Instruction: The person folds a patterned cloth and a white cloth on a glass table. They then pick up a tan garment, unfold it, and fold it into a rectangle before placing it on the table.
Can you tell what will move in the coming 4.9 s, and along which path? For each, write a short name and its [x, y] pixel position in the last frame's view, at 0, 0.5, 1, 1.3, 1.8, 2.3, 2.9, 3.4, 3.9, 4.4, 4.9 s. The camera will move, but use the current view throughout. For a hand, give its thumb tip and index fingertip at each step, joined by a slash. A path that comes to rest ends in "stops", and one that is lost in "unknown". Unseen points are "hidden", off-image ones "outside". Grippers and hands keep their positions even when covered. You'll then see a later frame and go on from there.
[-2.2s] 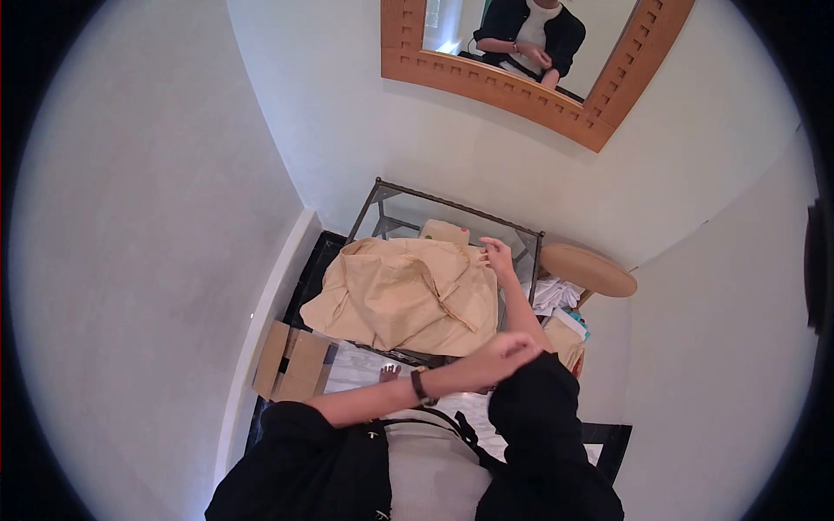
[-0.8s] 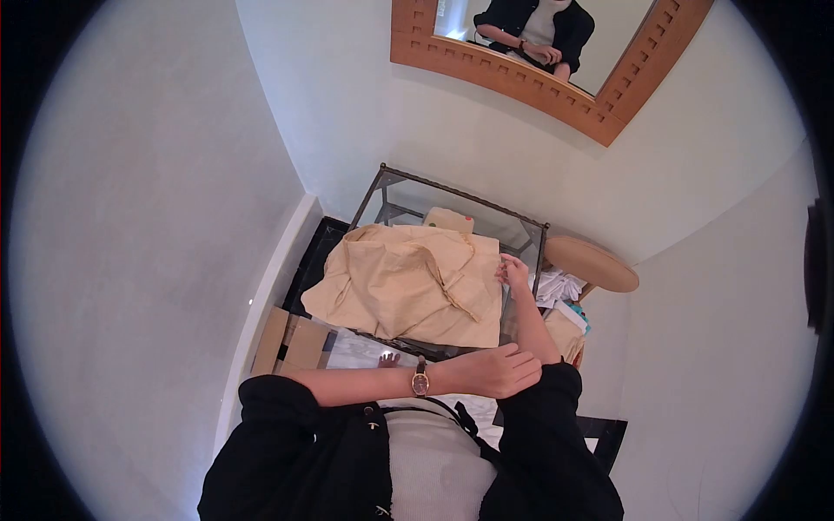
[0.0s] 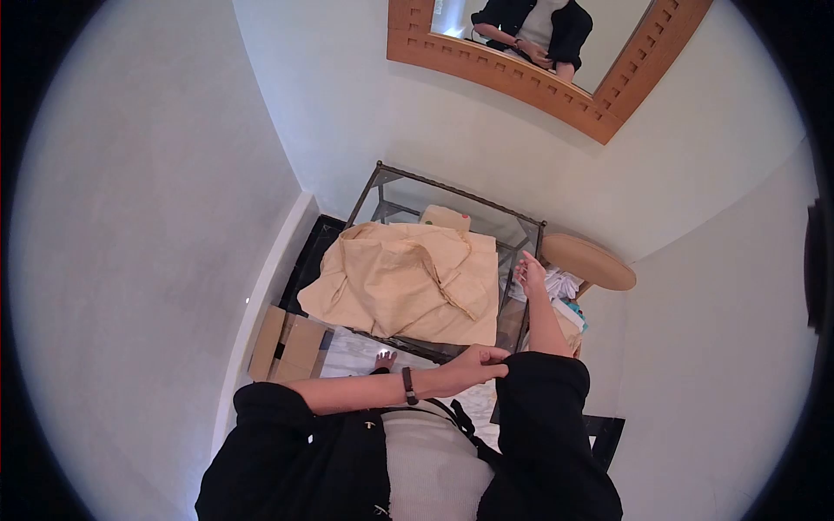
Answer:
tan garment: [395, 279] [395, 279] [395, 279] [395, 279] [395, 279] [395, 279] [395, 279] [395, 279] [394, 276] [436, 300] [488, 309]
left hand: [507, 374]/[518, 370] [517, 373]/[520, 368] [565, 373]/[553, 359] [563, 371]/[552, 361] [533, 407]/[525, 378] [526, 402]/[541, 404] [530, 413]/[541, 419] [527, 435]/[538, 443] [433, 314]/[441, 285] [401, 290]/[402, 278] [349, 235]/[354, 230]
right hand: [524, 260]/[523, 250] [524, 250]/[523, 241] [475, 263]/[474, 255] [487, 268]/[486, 260] [534, 259]/[534, 252] [551, 266]/[547, 259] [525, 244]/[521, 236] [480, 256]/[474, 253] [482, 303]/[482, 292] [545, 334]/[539, 312] [671, 343]/[677, 326]

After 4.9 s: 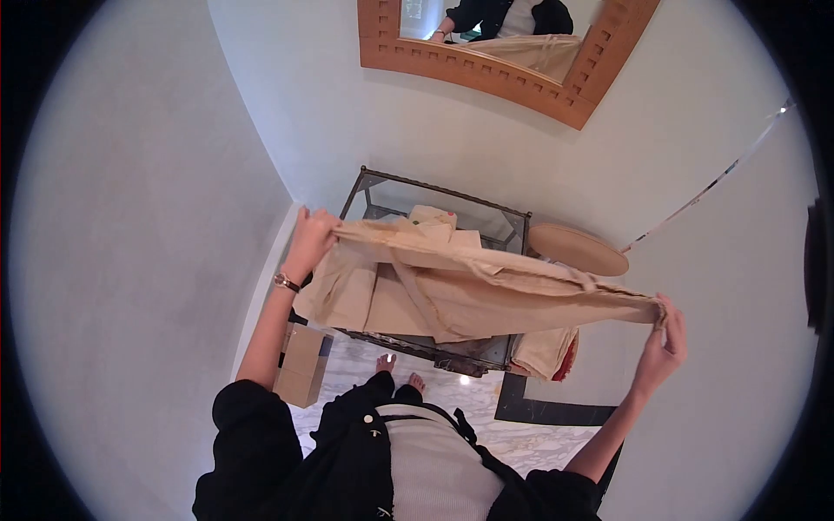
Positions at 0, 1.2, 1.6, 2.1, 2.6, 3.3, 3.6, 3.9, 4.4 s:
tan garment: [456, 287] [338, 305] [246, 335] [233, 356] [192, 359] [197, 383] [180, 407] [169, 455] [181, 491]
left hand: [333, 234]/[337, 230] [125, 263]/[127, 252] [58, 339]/[58, 327] unknown
right hand: [658, 315]/[662, 296] [740, 289]/[742, 284] [656, 231]/[659, 227] [363, 162]/[365, 156] [266, 151]/[274, 141] [454, 124]/[451, 117] [567, 215]/[554, 206] [691, 350]/[689, 324] [728, 426]/[730, 416]

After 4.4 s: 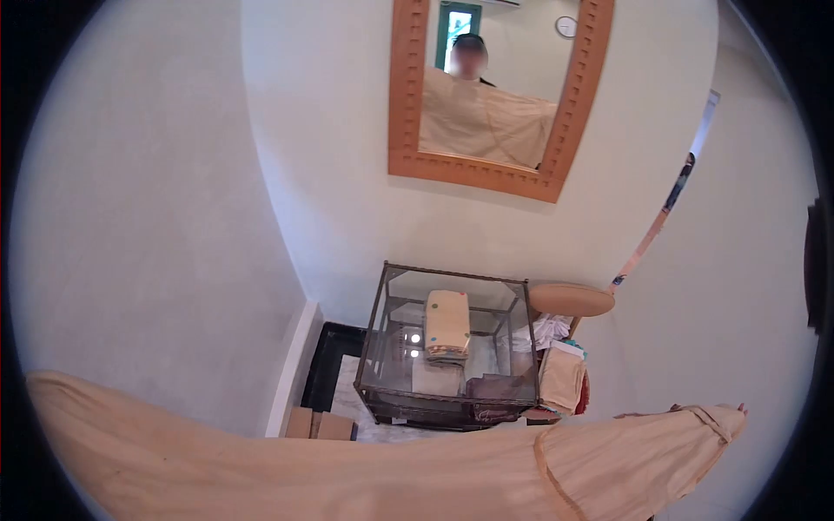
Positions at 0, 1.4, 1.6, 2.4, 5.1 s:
tan garment: [391, 479] [483, 369] [477, 376] [524, 373] hidden
left hand: [36, 324]/[33, 303] [464, 285]/[467, 290] [466, 288]/[467, 292] [413, 448]/[421, 450] unknown
right hand: [728, 349]/[728, 345] [496, 268]/[484, 265] [483, 272]/[471, 265] [587, 258]/[572, 255] unknown

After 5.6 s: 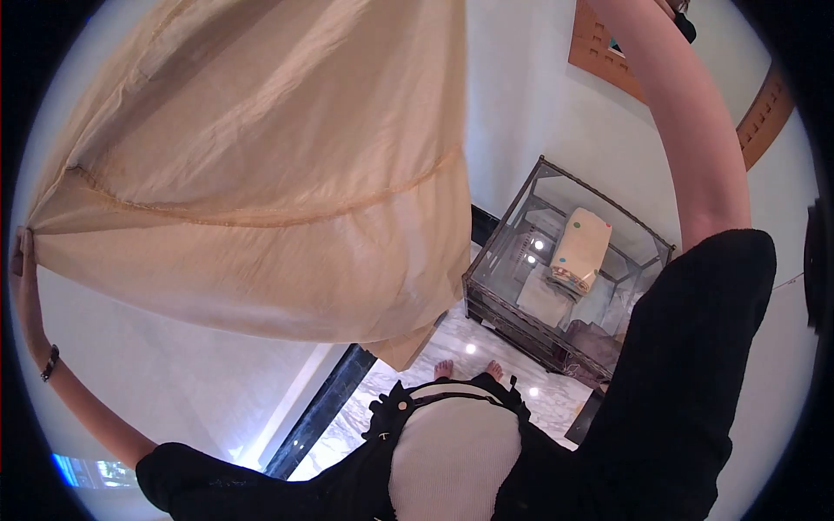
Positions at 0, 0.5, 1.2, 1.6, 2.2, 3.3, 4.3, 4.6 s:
tan garment: hidden [287, 143] [276, 120] [221, 136] [204, 262] [218, 338] [285, 229] [198, 246]

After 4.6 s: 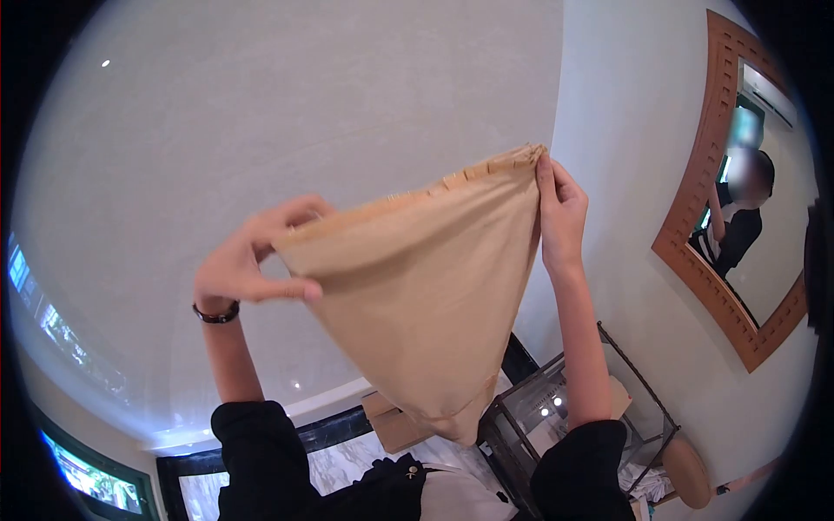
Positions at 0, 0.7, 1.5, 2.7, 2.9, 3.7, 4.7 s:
tan garment: [430, 287] [399, 225] [416, 221] [556, 199] [605, 259] [634, 449] [633, 446]
left hand: [314, 290]/[323, 266] [281, 65]/[283, 41] [295, 69]/[301, 66] [592, 65]/[558, 48] [743, 169]/[714, 164] unknown
right hand: [543, 156]/[525, 157] [514, 47]/[507, 66] [517, 49]/[511, 66] [647, 78]/[631, 77] [724, 132]/[712, 129] unknown

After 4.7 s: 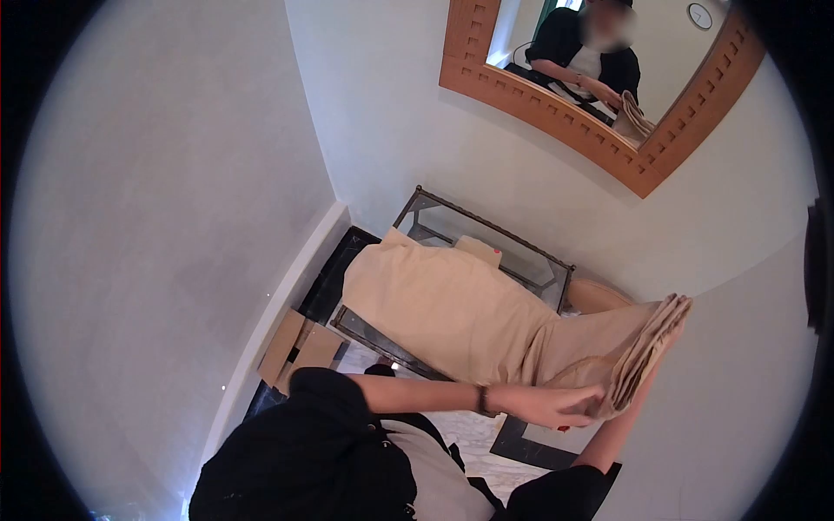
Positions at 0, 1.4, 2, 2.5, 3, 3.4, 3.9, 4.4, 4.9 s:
tan garment: [502, 332] [480, 301] [492, 314] [521, 332] [536, 344] [542, 317] [501, 293] [434, 257] [392, 269]
left hand: [584, 427]/[599, 408] [372, 249]/[369, 248] [419, 314]/[427, 293] [473, 335]/[482, 306] [503, 364]/[515, 336] [573, 370]/[577, 341] [512, 358]/[509, 337] [366, 273]/[360, 275] [315, 261]/[312, 264]
right hand: [682, 317]/[683, 305] [691, 347]/[694, 342] [712, 367]/[711, 358] [720, 377]/[720, 370] [730, 382]/[728, 373] [707, 311]/[699, 302] [617, 236]/[608, 241] [467, 165]/[467, 167] [377, 189]/[380, 187]

